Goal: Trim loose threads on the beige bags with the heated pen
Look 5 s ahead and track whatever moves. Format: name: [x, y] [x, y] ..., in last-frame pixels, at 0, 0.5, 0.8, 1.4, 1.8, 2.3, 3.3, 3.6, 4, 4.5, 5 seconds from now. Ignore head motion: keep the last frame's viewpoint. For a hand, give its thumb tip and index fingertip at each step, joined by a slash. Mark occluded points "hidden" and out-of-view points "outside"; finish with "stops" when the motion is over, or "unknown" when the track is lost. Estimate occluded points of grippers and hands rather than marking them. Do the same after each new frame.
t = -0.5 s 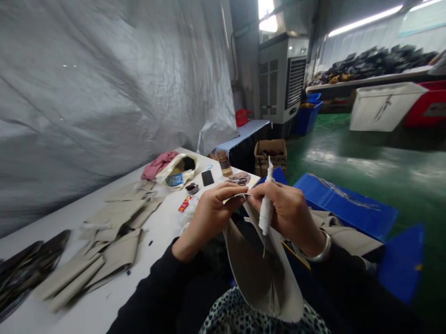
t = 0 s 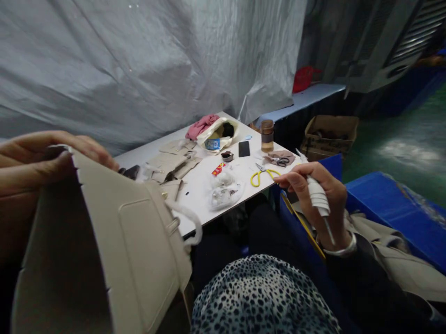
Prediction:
beige leather bag: [226, 267] [189, 263] [197, 246] [201, 237] [199, 241] [198, 247] [205, 248] [207, 250] [204, 252] [202, 255] [190, 267]
white heated pen: [316, 193] [257, 191] [244, 195] [237, 194] [236, 193] [238, 187] [232, 189] [230, 189] [247, 209] [255, 194] [251, 195]
right hand: [287, 175]/[287, 178] [242, 186]/[241, 189] [232, 194]/[231, 193] [226, 194]/[225, 194] [225, 195]/[224, 194] [225, 193]/[225, 198] [223, 196]/[225, 204] [221, 197]/[223, 204] [231, 214]/[230, 217] [238, 198]/[233, 196] [239, 187]/[241, 188]

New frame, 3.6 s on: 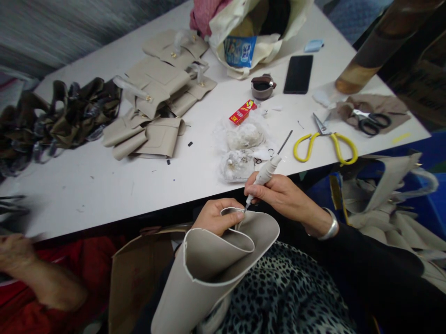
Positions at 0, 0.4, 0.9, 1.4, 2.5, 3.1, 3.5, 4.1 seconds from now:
beige leather bag: [210, 269] [207, 280] [202, 288] [183, 301] [187, 256] [190, 252] stops
white heated pen: [265, 174] [298, 241] [400, 309] [328, 230] [272, 162] [274, 174] [272, 174] [271, 172]
left hand: [247, 215]/[243, 216] [247, 220]/[242, 218] [247, 225]/[240, 221] [220, 230]/[215, 230] [208, 208]/[209, 216] stops
right hand: [245, 188]/[245, 196] [261, 237]/[257, 236] [303, 250]/[293, 243] [298, 197]/[300, 195] [265, 157]/[261, 150] [265, 173]/[257, 165] [269, 170]/[255, 166] [270, 169]/[255, 167]

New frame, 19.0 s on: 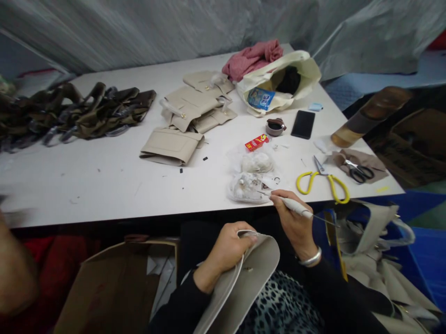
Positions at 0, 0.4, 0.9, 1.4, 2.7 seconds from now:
white heated pen: [295, 207] [291, 197] [286, 197] [292, 198] [276, 209]
beige leather bag: [240, 283] [236, 266] [234, 265] [231, 273] [237, 289]
left hand: [257, 236]/[256, 237] [244, 221]/[243, 224] [243, 221]/[242, 222] [245, 223]/[242, 224] [260, 246]/[258, 246]
right hand: [273, 197]/[273, 196] [270, 191]/[269, 192] [266, 191]/[265, 192] [270, 191]/[268, 192] [259, 220]/[266, 231]

